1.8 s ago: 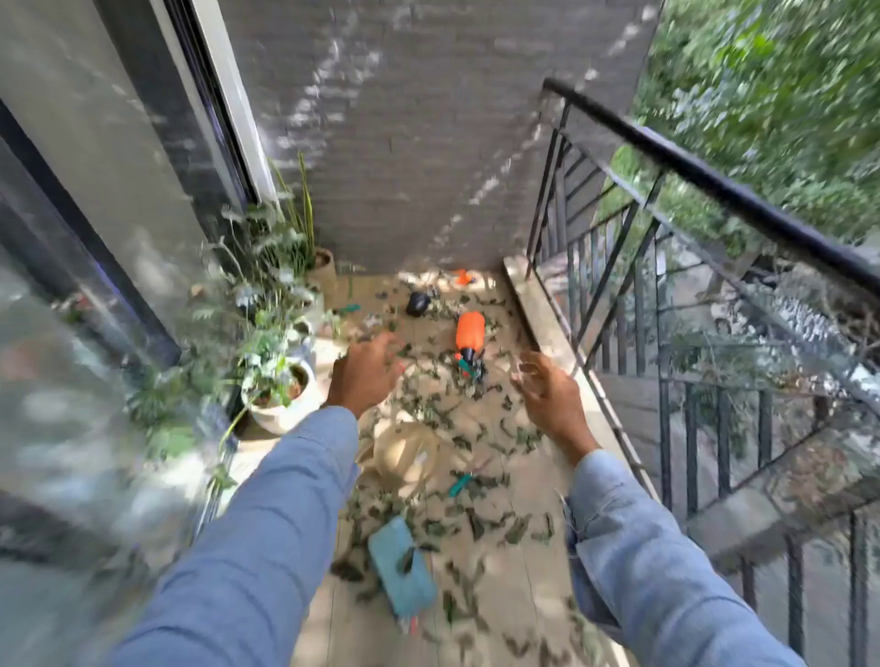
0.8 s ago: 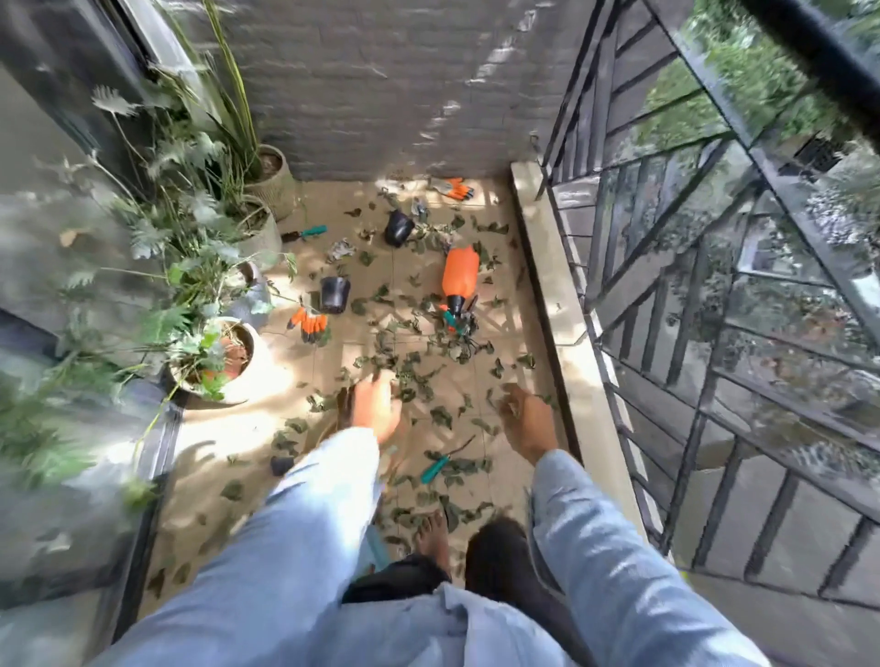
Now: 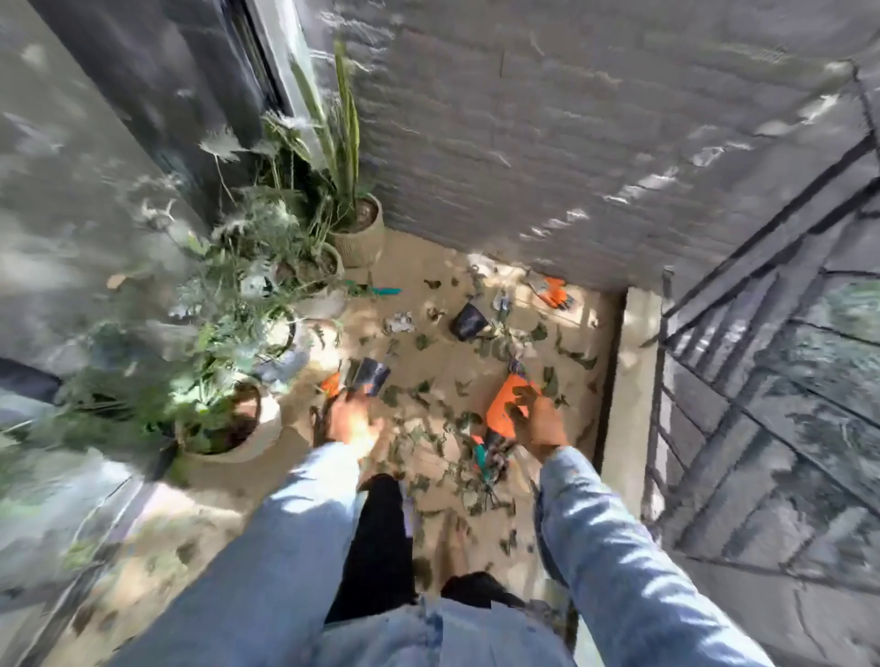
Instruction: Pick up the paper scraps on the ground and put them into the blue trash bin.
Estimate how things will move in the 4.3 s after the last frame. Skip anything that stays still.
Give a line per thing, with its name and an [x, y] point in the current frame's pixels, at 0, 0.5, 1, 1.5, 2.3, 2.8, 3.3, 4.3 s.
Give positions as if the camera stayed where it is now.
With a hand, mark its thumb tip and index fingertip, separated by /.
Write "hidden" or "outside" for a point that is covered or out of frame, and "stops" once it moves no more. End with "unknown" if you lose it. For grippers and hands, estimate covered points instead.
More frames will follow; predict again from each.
small purple and white wrapper: hidden hidden hidden [349, 296] [347, 340] [350, 338] hidden hidden
crumpled white printed paper: [400, 323] [400, 323] [400, 323] [400, 323] [400, 323] [398, 315] [421, 261] [468, 258]
left hand: [378, 422]/[365, 393] [360, 321]/[354, 314] [346, 250]/[349, 256] [359, 320]/[351, 320] [358, 332]/[361, 331] [365, 328]/[370, 326] [403, 268]/[407, 271] [474, 257]/[479, 255]
right hand: [512, 415]/[519, 407] [467, 325]/[475, 338] [427, 274]/[428, 281] [372, 305]/[369, 305] [365, 329]/[365, 334] [410, 315]/[406, 316] [431, 269]/[435, 260] [497, 295]/[497, 294]

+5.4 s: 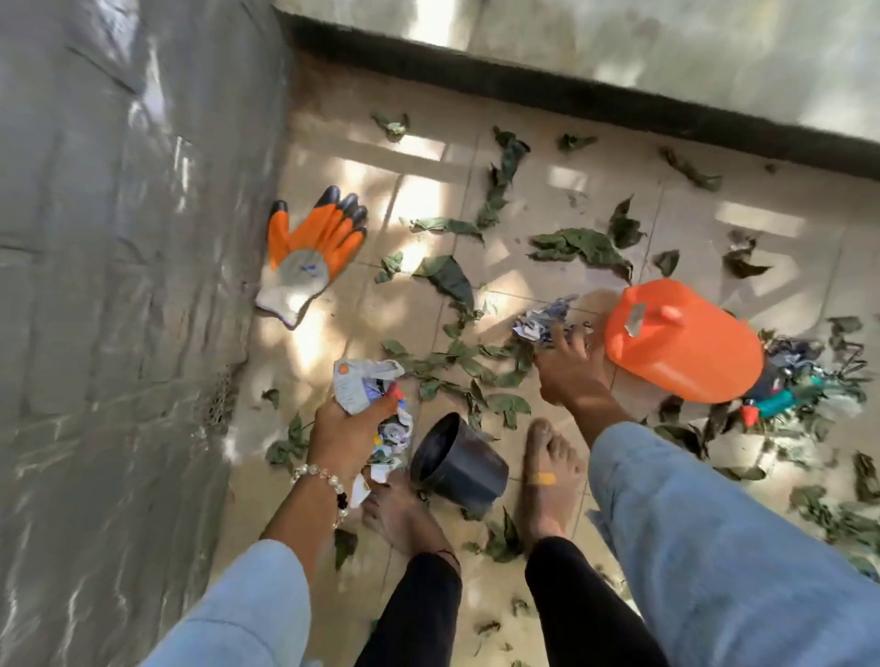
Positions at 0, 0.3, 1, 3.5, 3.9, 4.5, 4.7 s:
crumpled white printed paper: [390, 440] [395, 451] hidden hidden outside outside outside
left hand: [393, 394]/[386, 381] [411, 399]/[399, 394] unknown

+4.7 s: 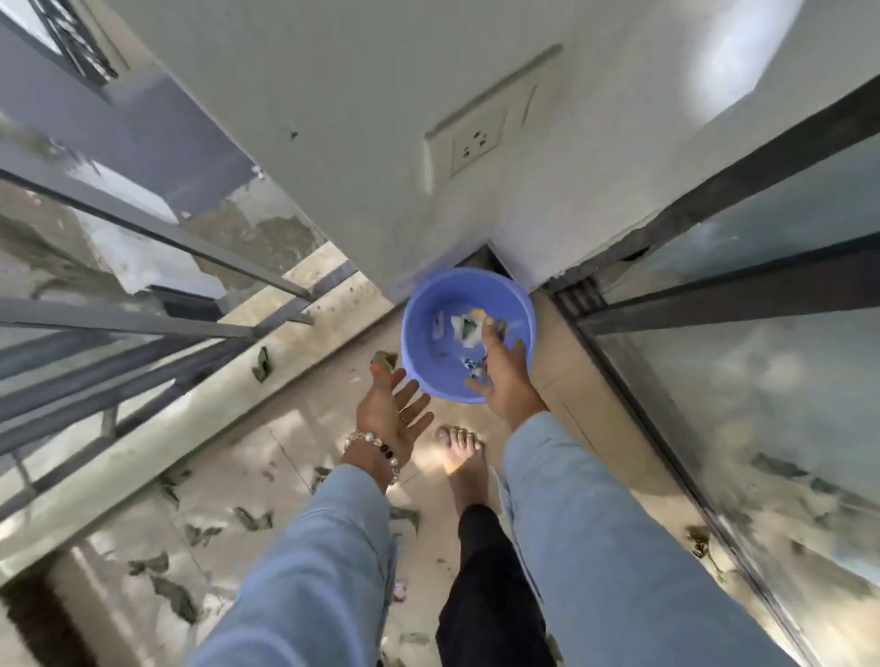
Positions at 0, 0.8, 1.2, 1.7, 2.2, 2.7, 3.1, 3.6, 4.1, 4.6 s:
small orange and white scrap: [443, 653] [443, 653] [443, 653] [443, 653] [443, 653] outside outside outside outside outside
left hand: [383, 367]/[412, 377] outside outside outside outside outside outside outside outside outside
right hand: [483, 326]/[496, 331] [404, 613]/[406, 634] outside outside [448, 660]/[452, 662] outside outside [380, 598]/[373, 584] [396, 589]/[390, 581] [358, 644]/[364, 642]

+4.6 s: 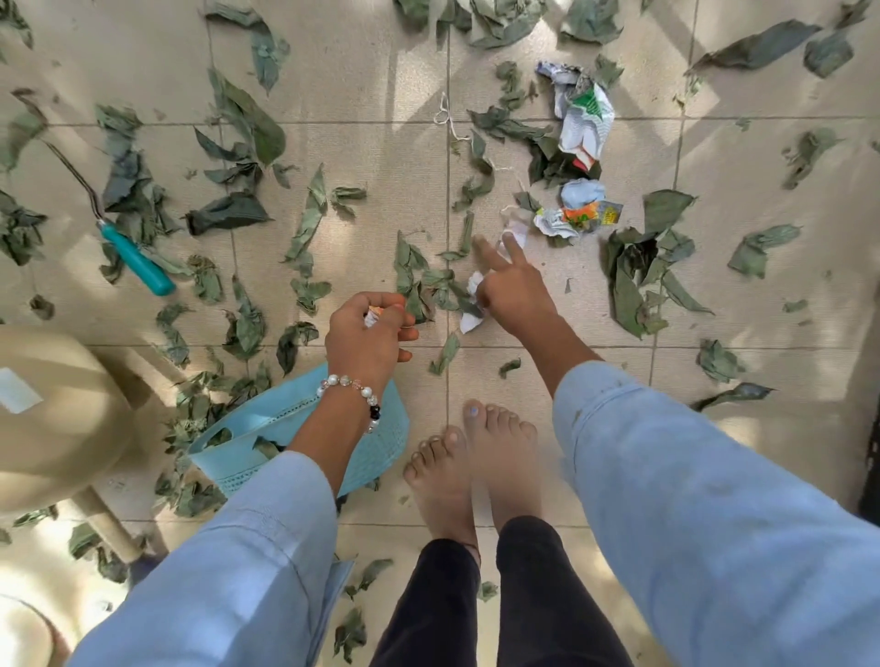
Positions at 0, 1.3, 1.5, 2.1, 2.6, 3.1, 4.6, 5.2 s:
long white paper strip: [492, 268] outside outside outside hidden hidden hidden hidden
crumpled white, blue and orange wrapper: [577, 210] [577, 210] [577, 210] [577, 210] [577, 210] [577, 210] [455, 237] [380, 136]
crumpled white and green wrapper: [583, 118] [583, 118] [583, 118] [583, 118] [583, 118] [583, 118] [571, 110] outside

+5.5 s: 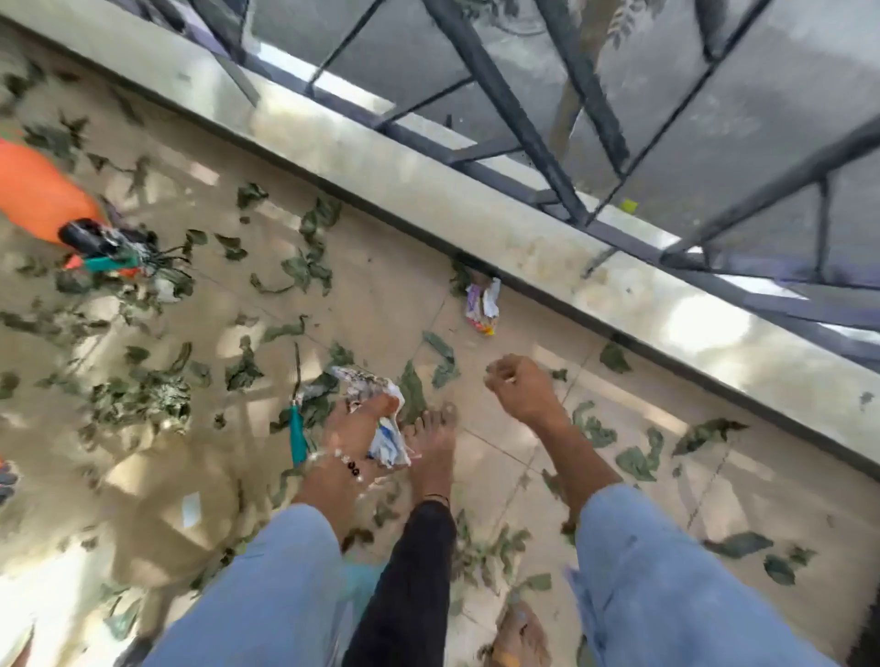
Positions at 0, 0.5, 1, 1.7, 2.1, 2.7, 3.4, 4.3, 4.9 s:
crumpled white, blue and orange wrapper: [386, 440] [365, 417] [381, 418] outside hidden hidden hidden hidden hidden
crumpled white and green wrapper: [369, 389] [336, 363] [320, 360] hidden hidden hidden outside hidden hidden
purple, white and yellow wrapper: [483, 305] [484, 294] [445, 395] hidden hidden hidden hidden hidden hidden
left hand: [399, 389]/[376, 394] [407, 401]/[403, 393] [340, 343]/[357, 368] unknown
right hand: [489, 379]/[488, 376] [464, 332]/[476, 320] [441, 399]/[446, 349] unknown

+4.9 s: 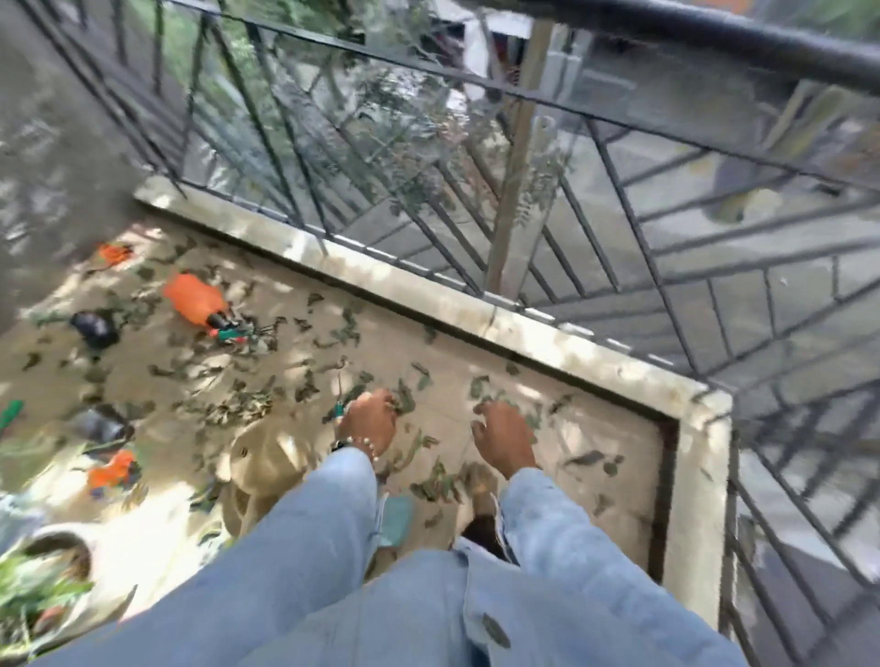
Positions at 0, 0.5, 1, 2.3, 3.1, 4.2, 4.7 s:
dark brown and silver wrapper: [238, 317] [238, 317] [238, 317] [238, 317] [242, 386] [154, 336] [268, 428]
left hand: [386, 404]/[388, 397] [335, 322]/[335, 320] [209, 258]/[212, 265] [221, 335]/[222, 340] [219, 353]/[228, 355] [70, 314]/[97, 290] [236, 400]/[247, 407]
right hand: [474, 410]/[477, 402] [417, 282]/[414, 282] [282, 208]/[287, 217] [245, 316]/[245, 319] [259, 334]/[259, 340] [103, 290]/[98, 299] [242, 370]/[234, 403]

